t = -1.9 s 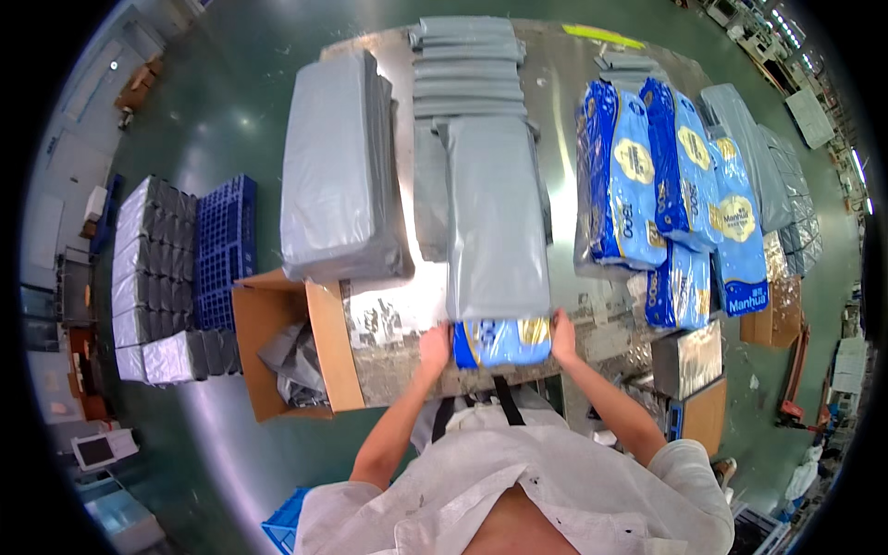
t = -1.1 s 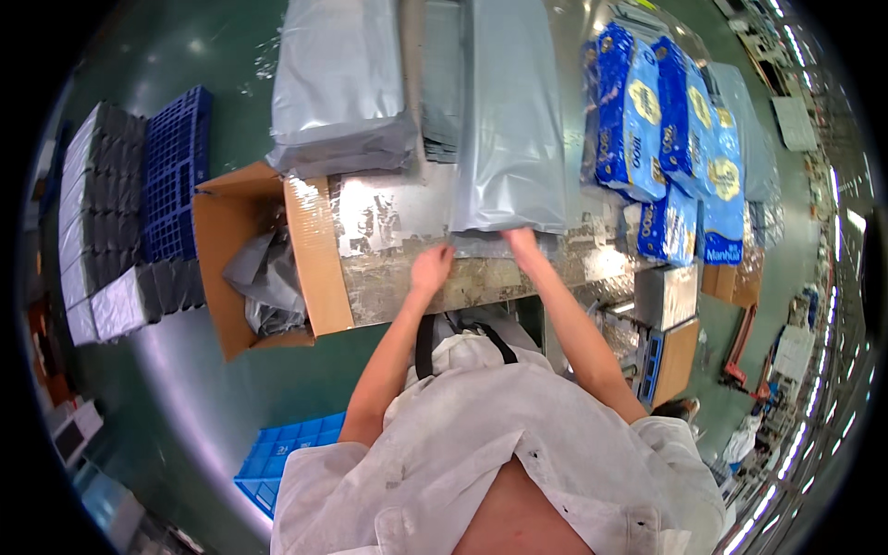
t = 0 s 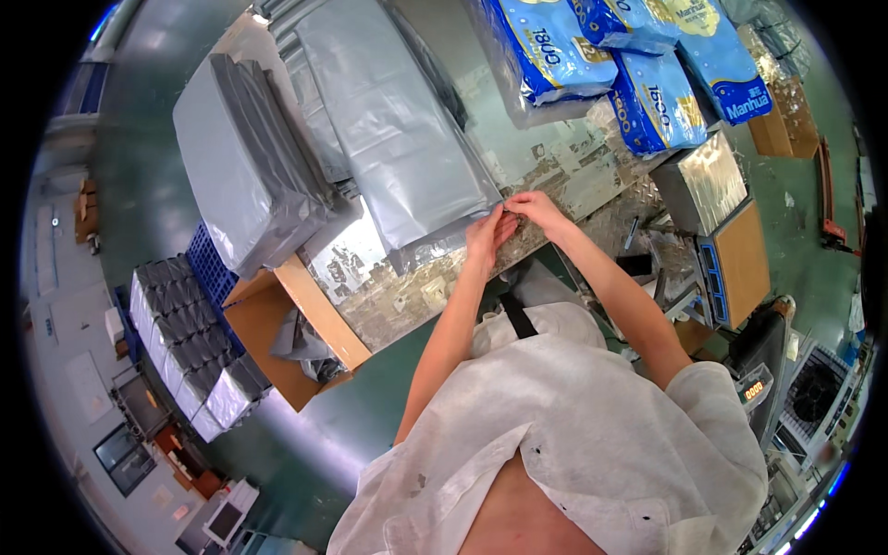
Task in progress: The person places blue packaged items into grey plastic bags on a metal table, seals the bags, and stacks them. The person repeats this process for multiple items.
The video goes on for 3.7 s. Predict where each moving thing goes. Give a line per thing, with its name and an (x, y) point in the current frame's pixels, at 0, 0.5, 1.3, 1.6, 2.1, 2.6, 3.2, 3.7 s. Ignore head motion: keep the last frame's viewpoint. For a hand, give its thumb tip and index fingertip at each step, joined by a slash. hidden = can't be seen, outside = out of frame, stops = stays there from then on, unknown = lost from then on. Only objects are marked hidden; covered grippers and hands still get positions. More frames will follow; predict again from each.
grey plastic mailer bag: (388, 125) (395, 138) (406, 126) (407, 124) (404, 114) (383, 127) (382, 111) (378, 103)
left hand: (499, 206)/(507, 211) (506, 214)/(509, 213) (443, 329)/(444, 330) (314, 371)/(317, 371) (337, 358)/(340, 365) (397, 228)/(407, 218) (384, 254)/(400, 242) (359, 227)/(358, 221)
right hand: (507, 205)/(504, 206) (510, 203)/(507, 207) (519, 211)/(523, 212) (514, 209)/(518, 207) (520, 209)/(525, 210) (453, 203)/(444, 196) (499, 202)/(493, 202) (501, 152)/(500, 148)

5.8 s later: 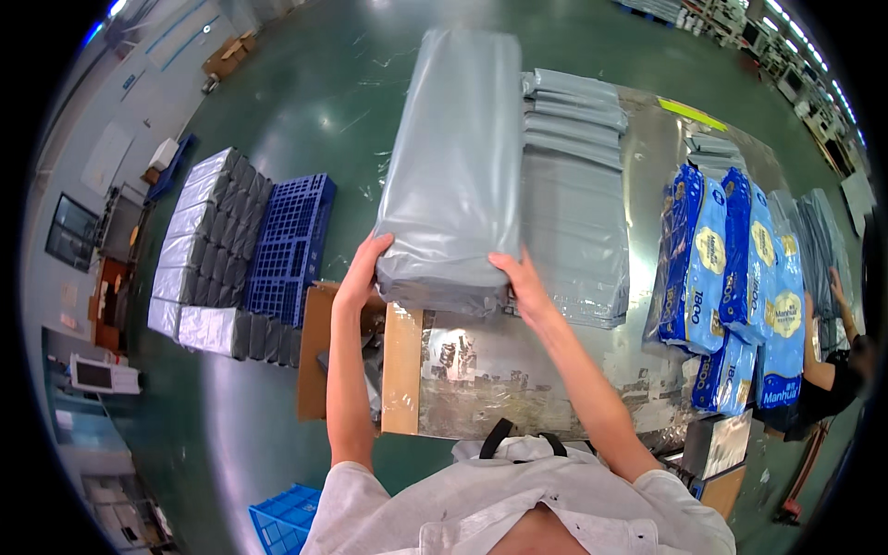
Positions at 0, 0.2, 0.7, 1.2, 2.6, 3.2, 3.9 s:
grey plastic mailer bag: (455, 166) (436, 177) (444, 178) stops
blue tissue pack: (749, 253) (749, 253) (749, 253) (750, 261) (601, 332) (544, 371) (549, 370)
left hand: (390, 241)/(394, 229) (367, 247)/(379, 244) (355, 293)/(358, 285) (510, 378)/(509, 381) (551, 405)/(544, 355) (505, 419)/(497, 395) (515, 296)/(517, 286)
right hand: (495, 261)/(512, 241) (463, 257)/(488, 241) (598, 284)/(613, 275) (720, 319)/(717, 330) (610, 402)/(628, 376) (603, 384)/(603, 379) (561, 250)/(577, 262)

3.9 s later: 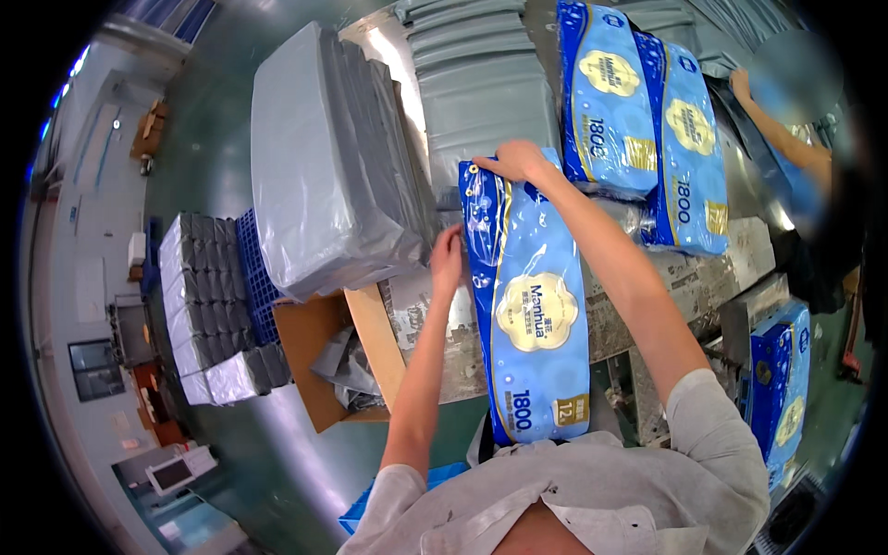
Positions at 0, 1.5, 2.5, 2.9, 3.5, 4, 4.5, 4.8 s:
grey plastic mailer bag: (486, 118) (493, 123) (510, 126) (508, 122) (505, 123) (507, 119) (502, 128) (501, 126)
left hand: (456, 233)/(456, 221) (442, 192)/(445, 182) (458, 194)/(457, 182) (454, 187)/(453, 181) (442, 177)/(441, 167) (446, 170)/(446, 166) (446, 194)/(443, 192) (445, 207)/(444, 200)
right hand: (481, 164)/(510, 169) (538, 156)/(540, 155) (559, 194)/(554, 173) (559, 179)/(560, 175) (563, 185)/(559, 167) (554, 160)/(557, 155) (566, 187)/(571, 186) (561, 187)/(558, 180)

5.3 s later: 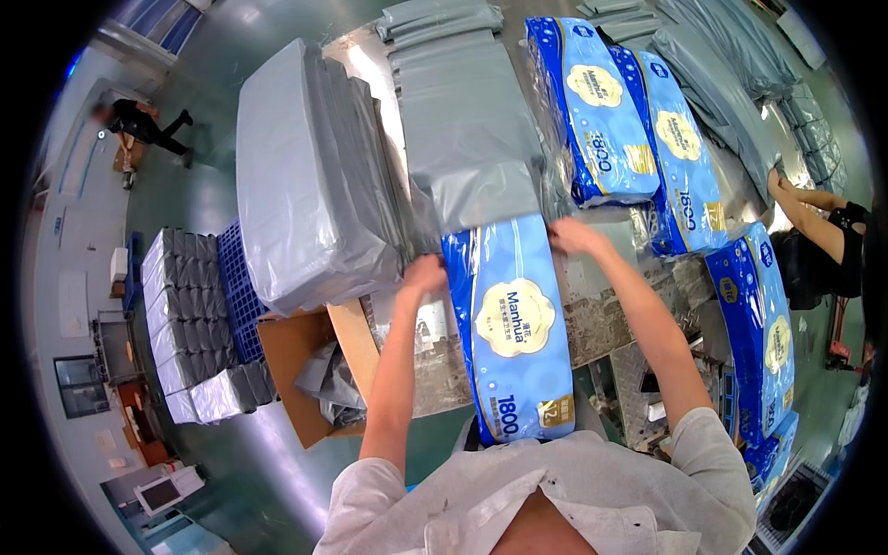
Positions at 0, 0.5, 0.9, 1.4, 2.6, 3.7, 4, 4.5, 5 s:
blue tissue pack: (509, 305) (509, 305) (511, 375) (475, 345) hidden hidden hidden hidden hidden
grey plastic mailer bag: (475, 160) (503, 223) (505, 229) (489, 210) (485, 215) (482, 225) stops
left hand: (442, 271)/(441, 270) (464, 341)/(457, 343) (473, 340)/(469, 340) (478, 337)/(474, 340) (559, 311)/(564, 320) (557, 315)/(559, 319) (556, 317)/(557, 321) stops
right hand: (549, 241)/(548, 235) (574, 368)/(577, 367) (558, 410)/(551, 403) (537, 329)/(531, 317) (566, 308)/(558, 312) (567, 315)/(562, 317) (562, 314)/(559, 316) stops

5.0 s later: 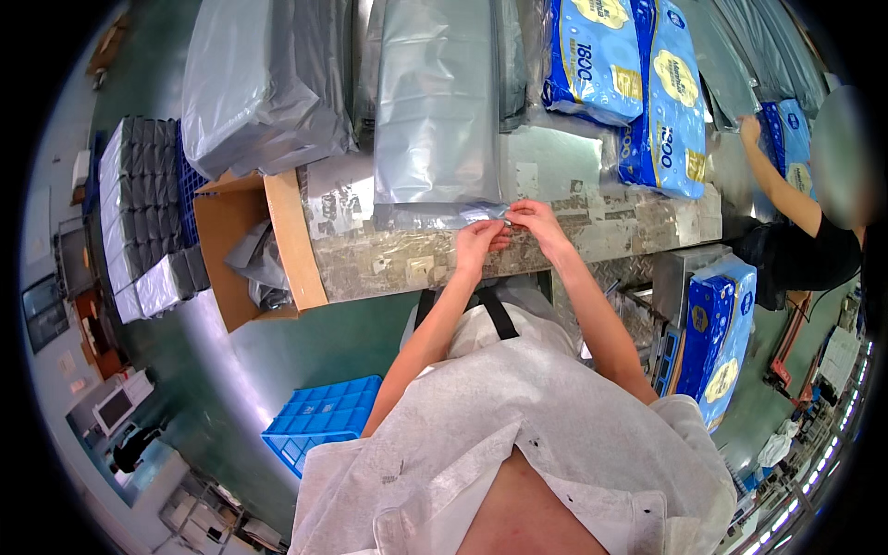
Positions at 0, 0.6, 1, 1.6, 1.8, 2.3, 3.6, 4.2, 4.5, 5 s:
grey plastic mailer bag: (438, 105) (435, 109) (436, 110) (444, 92) (449, 87) (452, 92) (460, 89) (433, 109) (442, 110) (445, 114)
clear adhesive liner strip: hidden hidden hidden (463, 241) (349, 286) hidden hidden (247, 248) (240, 249) hidden
left hand: (499, 222)/(502, 226) (495, 221)/(498, 223) (495, 225)/(500, 224) (450, 259)/(448, 260) (327, 278)/(330, 278) (318, 225)/(325, 224) (292, 266)/(282, 253) (257, 262)/(259, 271) (230, 269)/(234, 279) (311, 245)/(322, 244)
right hand: (510, 214)/(508, 212) (510, 219)/(506, 214) (508, 218)/(506, 209) (512, 217)/(518, 225) (519, 213)/(522, 219) (522, 215)/(524, 221) (531, 218)/(531, 221) (488, 222)/(488, 215) (453, 231)/(453, 220) (458, 219)/(456, 203)

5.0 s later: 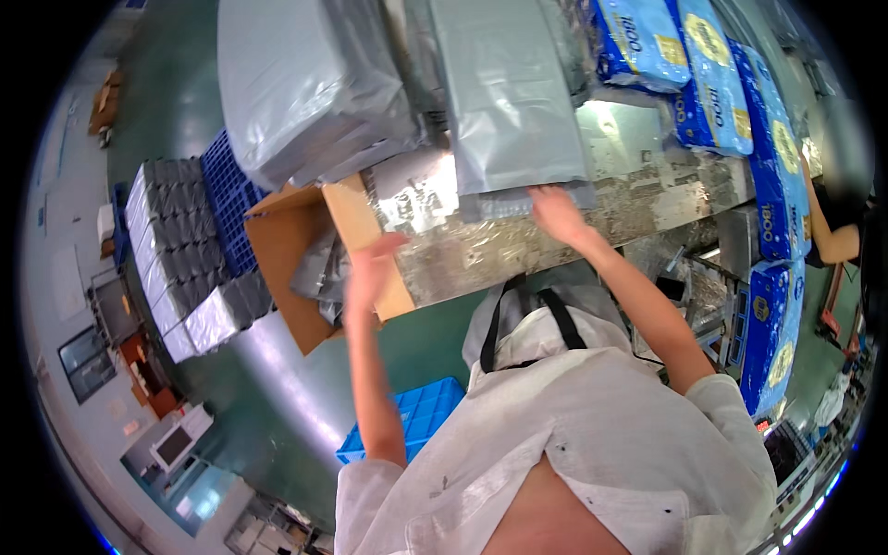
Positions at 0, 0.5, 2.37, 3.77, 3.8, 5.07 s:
grey plastic mailer bag: (509, 97) (491, 77) (492, 65) (494, 18) (497, 17) (247, 47)
left hand: (395, 248)/(406, 245) (527, 215)/(507, 187) (431, 153)/(429, 156) (471, 88)/(456, 85) (470, 86)/(457, 80) (296, 208)/(298, 208)
right hand: (540, 203)/(535, 187) (524, 176)/(524, 155) (589, 128)/(588, 134) (576, 78)/(568, 61) (580, 76)/(571, 58) (585, 47)/(592, 40)

